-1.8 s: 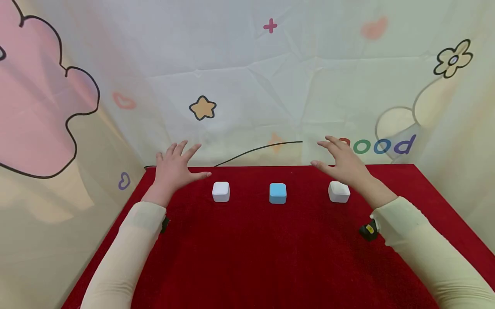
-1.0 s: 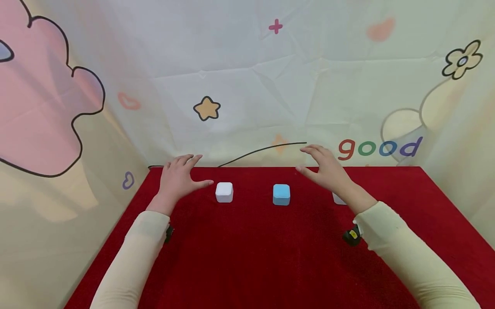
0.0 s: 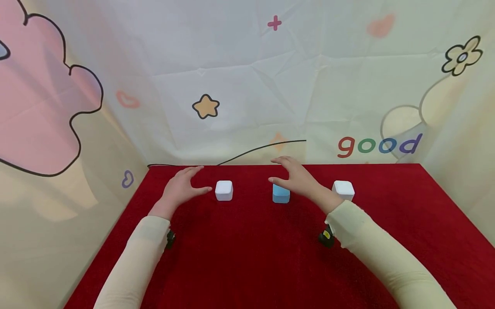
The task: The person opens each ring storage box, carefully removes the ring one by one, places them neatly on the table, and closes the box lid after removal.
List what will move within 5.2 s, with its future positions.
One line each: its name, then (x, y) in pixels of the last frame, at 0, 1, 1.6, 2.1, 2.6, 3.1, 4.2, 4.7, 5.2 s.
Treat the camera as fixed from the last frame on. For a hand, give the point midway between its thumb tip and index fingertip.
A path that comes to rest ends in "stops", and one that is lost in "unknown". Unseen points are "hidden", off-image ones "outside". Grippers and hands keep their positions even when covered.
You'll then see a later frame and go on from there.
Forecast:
left hand: (211, 176) (217, 181) (218, 185) (222, 187) (223, 188) stops
right hand: (272, 169) (255, 175) (245, 178) (238, 183) (235, 184) (233, 184) stops

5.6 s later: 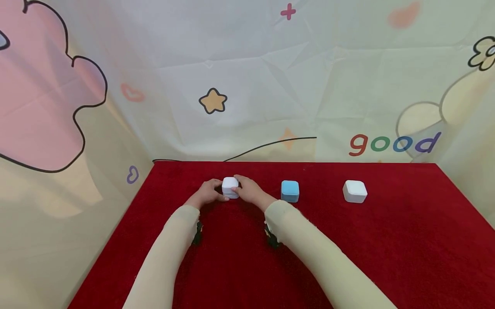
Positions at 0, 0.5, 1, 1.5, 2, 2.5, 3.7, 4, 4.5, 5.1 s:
right hand: (237, 181) (237, 178) (238, 175) (239, 173) (237, 172) (239, 171) (241, 172) (243, 172) (243, 175) (238, 184)

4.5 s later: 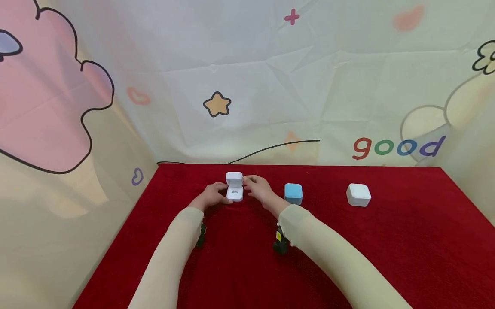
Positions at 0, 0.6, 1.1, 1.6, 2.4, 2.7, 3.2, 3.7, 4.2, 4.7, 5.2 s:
right hand: (247, 177) (241, 187) stops

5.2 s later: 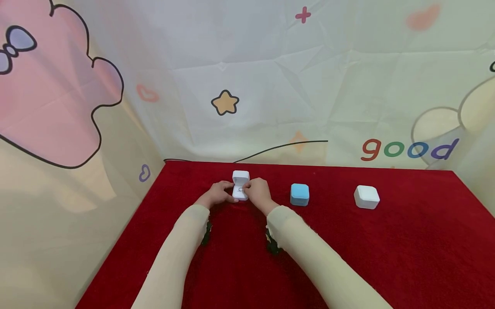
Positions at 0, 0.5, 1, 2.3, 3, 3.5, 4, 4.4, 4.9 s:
silver ring: (241, 189) (241, 189) (242, 189) (246, 188) (244, 189) (242, 190) (241, 193) (239, 197) (238, 202)
right hand: (246, 187) (246, 186) (247, 187) (251, 182) (249, 185) (248, 187) (246, 192) (246, 195) (244, 199)

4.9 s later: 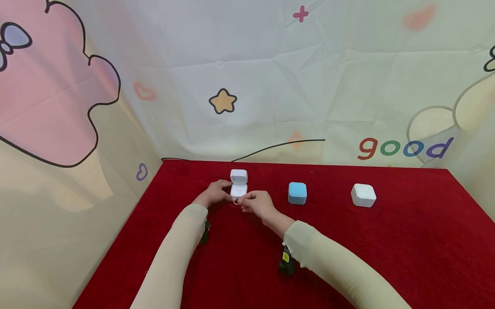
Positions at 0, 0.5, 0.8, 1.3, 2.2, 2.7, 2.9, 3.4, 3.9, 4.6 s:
silver ring: (236, 201) (234, 205) (233, 209) (231, 213) (229, 217) (228, 220) (228, 222) (228, 224) stops
right hand: (242, 198) (240, 203) (239, 205) (238, 209) (235, 214) (234, 217) stops

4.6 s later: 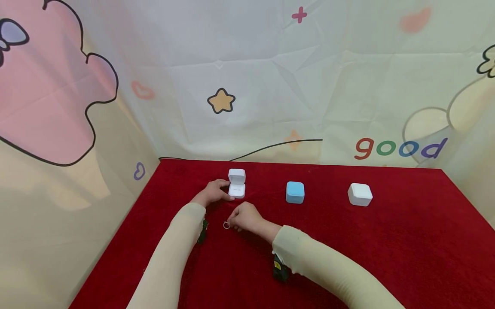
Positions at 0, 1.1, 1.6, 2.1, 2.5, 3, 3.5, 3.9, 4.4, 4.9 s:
right hand: (233, 219) (234, 220) (234, 220) (233, 220) (233, 221) (232, 219) (233, 215) (235, 213) (236, 212) (238, 209)

